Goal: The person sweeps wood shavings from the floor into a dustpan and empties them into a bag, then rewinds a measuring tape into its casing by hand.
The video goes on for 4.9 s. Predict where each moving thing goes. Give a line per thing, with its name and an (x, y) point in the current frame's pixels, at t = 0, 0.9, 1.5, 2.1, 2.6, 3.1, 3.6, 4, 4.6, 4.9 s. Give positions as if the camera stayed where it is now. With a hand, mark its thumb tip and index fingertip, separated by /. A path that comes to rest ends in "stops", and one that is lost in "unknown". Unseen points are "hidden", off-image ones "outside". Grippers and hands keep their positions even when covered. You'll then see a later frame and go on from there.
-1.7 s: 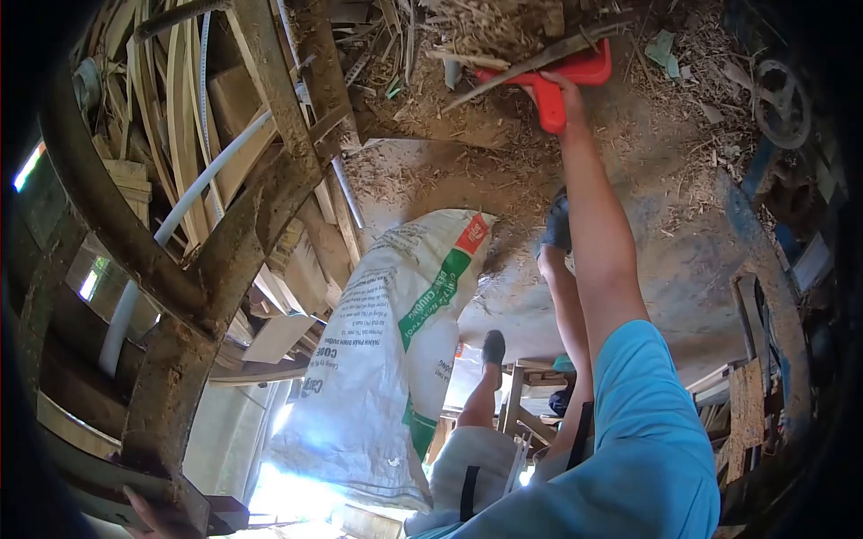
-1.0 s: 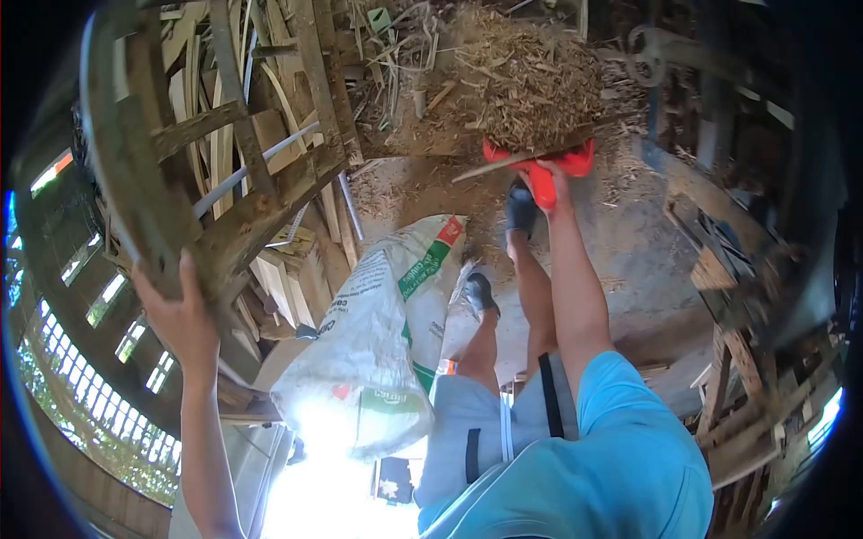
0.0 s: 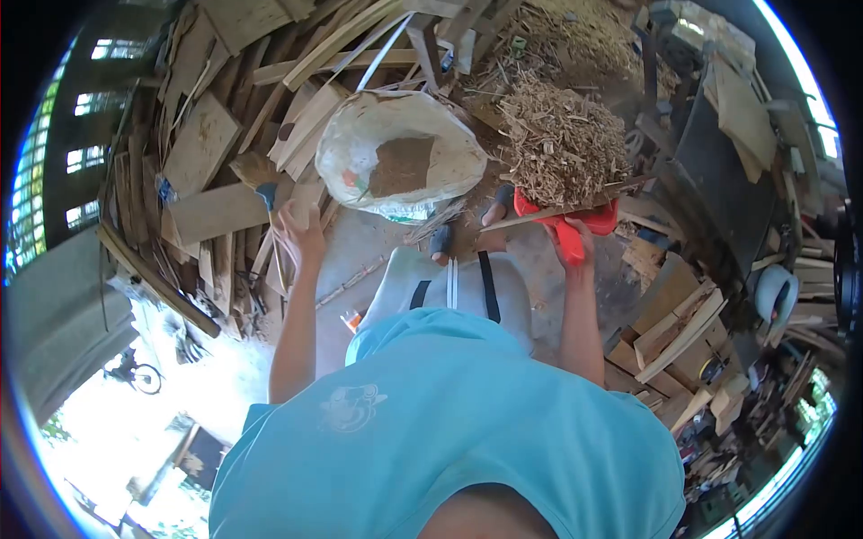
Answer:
red plastic dustpan: (568, 216) (513, 188) (493, 175) (485, 165) (462, 151) (433, 162) (419, 147) (404, 144) (418, 169) (532, 219)
white and green woven sack: (401, 159) (395, 176) (388, 180) (387, 169) (397, 178) (402, 186) (393, 181) (393, 180) (386, 185) (405, 170)
heap of wood shavings: (564, 143) (438, 144) (420, 168) (416, 177) (415, 178) hidden hidden hidden hidden hidden
thin wooden strip: (566, 208) (514, 195) (499, 177) (493, 171) (472, 163) (437, 178) (410, 151) stops
left hand: (316, 204)/(293, 199) (325, 167)/(327, 171) (326, 169)/(329, 175) (333, 170)/(337, 176) (335, 188)/(337, 193) (337, 188)/(340, 192) (326, 188)/(329, 192) (321, 191)/(326, 194) (318, 193)/(319, 195) (329, 167)/(319, 158)
right hand: (568, 218)/(563, 204) (508, 198)/(500, 190) (486, 194)/(485, 192) (482, 193)/(482, 192) (461, 163)/(462, 168) (421, 155)/(427, 158) (412, 157)/(435, 117) (429, 182)/(439, 131) (462, 224)/(466, 174) (533, 288)/(552, 273)

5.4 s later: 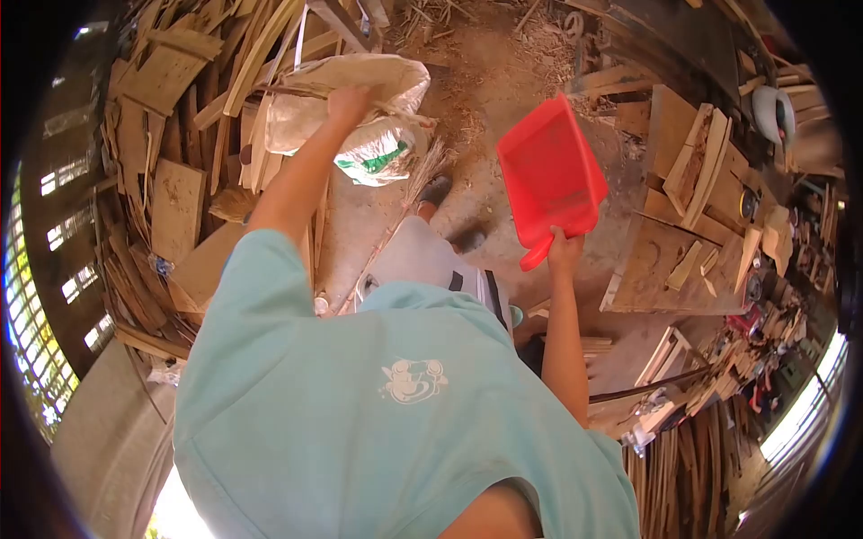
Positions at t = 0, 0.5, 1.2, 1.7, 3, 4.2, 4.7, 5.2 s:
red plastic dustpan: (550, 172) (544, 186) (540, 263) (527, 347) (509, 317) (503, 270) stops
white and green woven sack: (361, 124) (361, 124) (345, 153) (358, 222) (328, 282) (287, 276) (358, 268) (358, 268)
thin wooden strip: (348, 102) (266, 20) hidden hidden hidden hidden hidden hidden
left hand: (359, 101)/(365, 92) (274, 21)/(267, 32) (310, 179)/(302, 182) (292, 216)/(280, 213) (251, 296)/(244, 300) (363, 276)/(360, 272) (362, 287)/(354, 280) (307, 287)/(298, 288)
right hand: (554, 225)/(567, 215) (545, 237)/(559, 229) (538, 308)/(551, 300) (522, 377)/(533, 372) (513, 350)/(510, 345) (494, 295)/(487, 290) (433, 290)/(436, 288) (419, 295)/(421, 292)

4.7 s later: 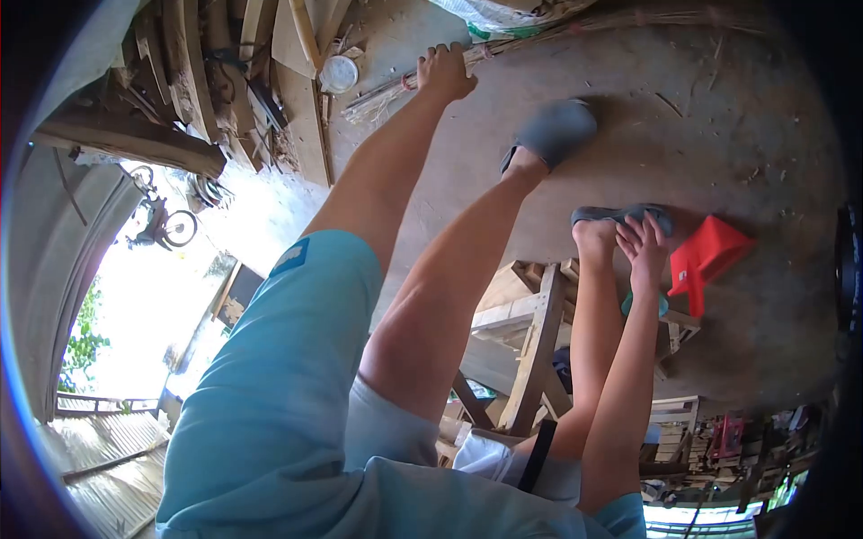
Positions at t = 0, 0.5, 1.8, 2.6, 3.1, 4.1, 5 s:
straw broom with yellow handle and blue collar: (303, 27) hidden (745, 372) hidden hidden hidden hidden
brown twig broom: (506, 47) (506, 47) (506, 47) (650, 18) (630, 5) hidden (256, 314)
left hand: (469, 79)/(456, 51) (323, 24)/(301, 22) (685, 500)/(699, 479) (683, 49)/outside (640, 26)/(622, 3) unknown
right hand: (648, 222)/(645, 214) (610, 202)/(609, 193) (702, 392)/(703, 396) (710, 517)/(717, 501) (805, 427)/(807, 418) unknown

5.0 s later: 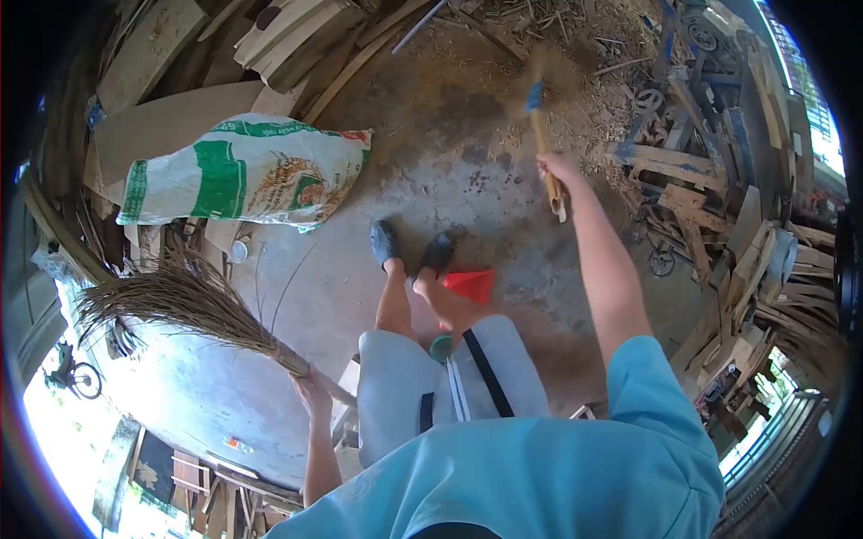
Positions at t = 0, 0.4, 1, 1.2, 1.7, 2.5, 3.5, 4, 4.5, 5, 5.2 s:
straw broom with yellow handle and blue collar: (535, 98) (446, 49) (569, 56) (600, 24) (596, 2) (636, 31) (597, 29) outside (625, 22) (619, 53) (633, 6)
brown twig broom: (236, 330) (199, 278) (205, 171) (191, 183) (95, 180) hidden hidden hidden hidden hidden hidden
left hand: (311, 372)/(296, 366) (288, 323)/(270, 321) (333, 253)/(295, 261) (330, 248)/(292, 262) (296, 248)/(253, 278) (212, 52)/(176, 81) outside outside unknown
right hand: (536, 160)/(540, 163) (492, 137)/(489, 138) (601, 116)/(607, 130) (648, 107)/(646, 117) (598, 46)/(598, 53) (624, 61)/(623, 68) (671, 71)/(656, 83) (659, 31)/(649, 41) (650, 62)/(639, 69) (630, 86)/(630, 92) (656, 39)/(654, 42)

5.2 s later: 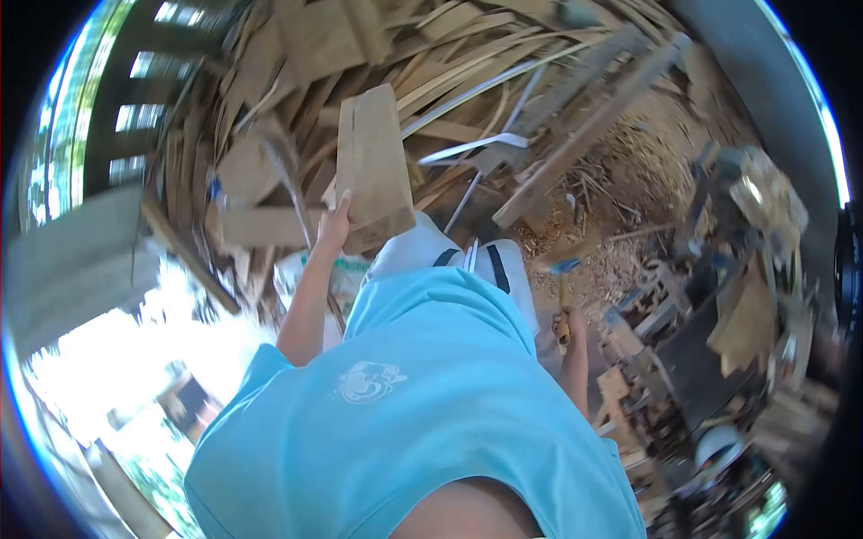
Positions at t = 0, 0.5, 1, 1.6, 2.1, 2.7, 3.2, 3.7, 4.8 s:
straw broom with yellow handle and blue collar: (564, 267) (482, 46) (321, 314) (373, 341) (397, 480) (359, 416) (353, 434) (433, 438) hidden
rectangular wooden board: (374, 164) (341, 284) (333, 341) (420, 404) (459, 417) (470, 429) (482, 460) (481, 465) (446, 471)
left hand: (350, 198)/(346, 211) (324, 317)/(334, 328) (328, 381)/(344, 389) (410, 438)/(427, 439) (456, 441)/(451, 437) (463, 457)/(456, 455) (470, 492)/(477, 481) (490, 477)/(497, 476) (455, 473)/(457, 470)
right hand: (564, 304)/(558, 309) (580, 309)/(600, 269) (418, 323)/(401, 304) (435, 298)/(417, 292) (362, 459)/(373, 447) (362, 409)/(365, 406) (349, 436)/(346, 435) (412, 460)/(410, 459) (428, 467)/(427, 467)

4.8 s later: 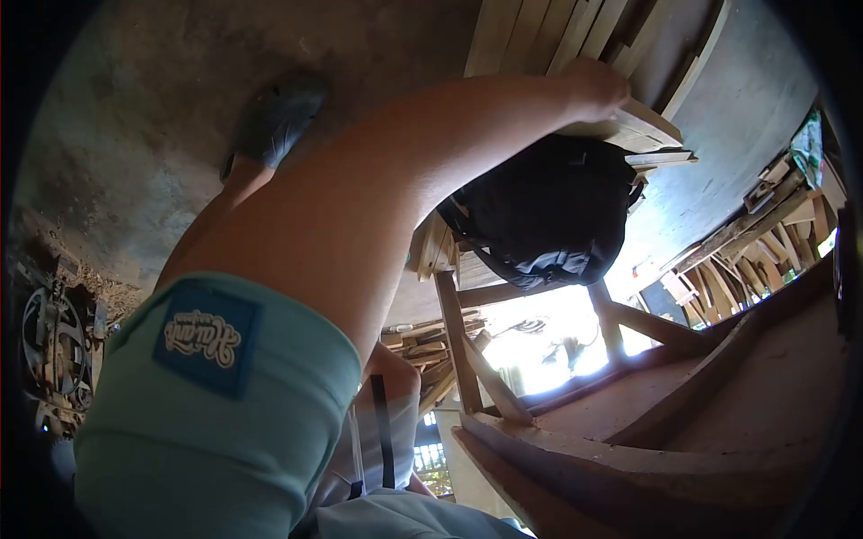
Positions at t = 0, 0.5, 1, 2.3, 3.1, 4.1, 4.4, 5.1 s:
straw broom with yellow handle and blue collar: hidden hidden hidden hidden (338, 461) (298, 474) (283, 439) (212, 424)
brown twig broom: (333, 335) (333, 335) (333, 335) (333, 335) (333, 335) (333, 335) (333, 335) (304, 430)
rectangular wooden board: (627, 124) (601, 109) (622, 110) hidden hidden hidden hidden hidden
left hand: (617, 116)/(601, 94) (592, 84)/(547, 80) (564, 133)/(586, 116) (266, 498)/(252, 489) (321, 453)/(317, 449) (332, 452)/(331, 446) (347, 425)/(346, 421) (306, 447)/(307, 442)
right hand: (453, 378)/(447, 386) (460, 377)/(453, 386) (464, 387)/(458, 396) (414, 443)/(415, 442) (405, 469)/(410, 468) (313, 489)/(317, 489) (291, 451)/(293, 451) (215, 446)/(216, 447)

